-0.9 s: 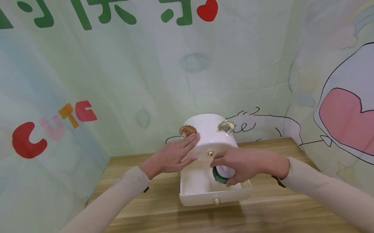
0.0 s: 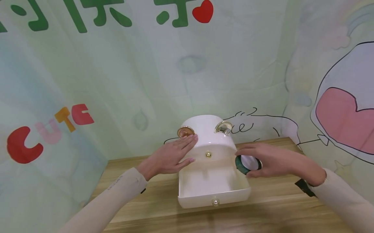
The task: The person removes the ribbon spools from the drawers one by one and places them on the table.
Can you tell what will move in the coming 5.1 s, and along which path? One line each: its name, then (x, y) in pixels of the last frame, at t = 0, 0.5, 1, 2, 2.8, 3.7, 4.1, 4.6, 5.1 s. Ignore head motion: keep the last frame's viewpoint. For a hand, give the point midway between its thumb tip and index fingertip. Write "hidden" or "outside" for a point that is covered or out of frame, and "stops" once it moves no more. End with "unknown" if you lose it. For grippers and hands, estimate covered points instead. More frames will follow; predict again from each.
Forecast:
dark green ribbon spool: (248, 164) (265, 160) (272, 156) (272, 153) (272, 154) (273, 155) stops
right hand: (233, 165) (250, 161) (258, 156) (260, 151) (263, 153) (262, 154) (261, 150) (257, 148) (247, 150)

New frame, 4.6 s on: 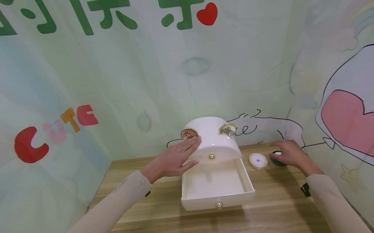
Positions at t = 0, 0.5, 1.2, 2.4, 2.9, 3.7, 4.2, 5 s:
white rectangular drawer with gold knob: (217, 188) (217, 188) (217, 188) (216, 188) (216, 188) (217, 187) (215, 182) (213, 174)
right hand: (261, 150) (251, 152) (231, 172) (208, 209) (209, 211) (212, 207) (210, 195) (207, 179)

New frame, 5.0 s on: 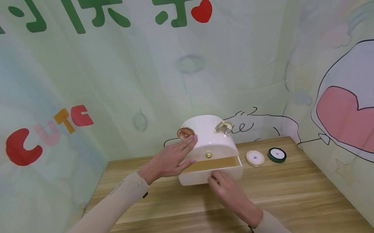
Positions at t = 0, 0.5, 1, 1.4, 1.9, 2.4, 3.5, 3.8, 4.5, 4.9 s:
white rectangular drawer with gold knob: (210, 173) (210, 168) stops
right hand: (204, 178) (202, 171) (200, 168) (200, 169) (203, 174) (207, 180) (202, 177) (202, 178) (202, 181) (202, 187)

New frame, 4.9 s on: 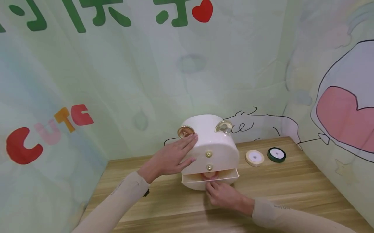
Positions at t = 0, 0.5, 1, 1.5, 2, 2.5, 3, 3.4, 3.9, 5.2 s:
pink ribbon spool: (209, 175) (209, 175) (209, 175) (209, 175) (209, 175) (209, 175) (209, 175) (209, 175) (209, 175) (212, 192)
white curved drawer with gold knob: (210, 180) (211, 183) (212, 187) (213, 191) stops
right hand: (202, 186) (204, 195) (205, 204) (206, 211) (206, 212) (207, 213) (207, 215) (204, 210) (205, 192) (203, 194)

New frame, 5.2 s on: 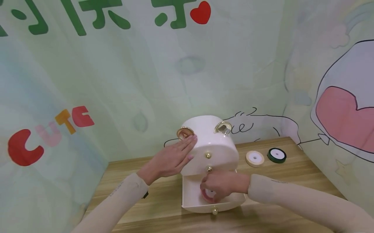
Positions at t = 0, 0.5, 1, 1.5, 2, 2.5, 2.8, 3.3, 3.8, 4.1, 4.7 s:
pink ribbon spool: (210, 192) (210, 194) (210, 194) (210, 194) (211, 194) (211, 193) (211, 192) (213, 189) (224, 183) (232, 178) (251, 170)
right hand: (203, 195) (203, 195) (204, 195) (205, 196) (205, 196) (204, 195) (203, 194) (203, 190) (212, 183) (219, 178) (239, 172)

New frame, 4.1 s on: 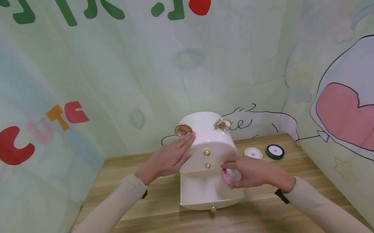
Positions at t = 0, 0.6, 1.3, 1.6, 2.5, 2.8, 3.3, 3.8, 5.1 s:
pink ribbon spool: (231, 176) (250, 168) (265, 167) (268, 168) (270, 171) (270, 171) (272, 172) stops
right hand: (218, 176) (238, 170) (252, 168) (256, 169) (258, 171) (258, 172) (255, 166) (237, 180) (205, 205)

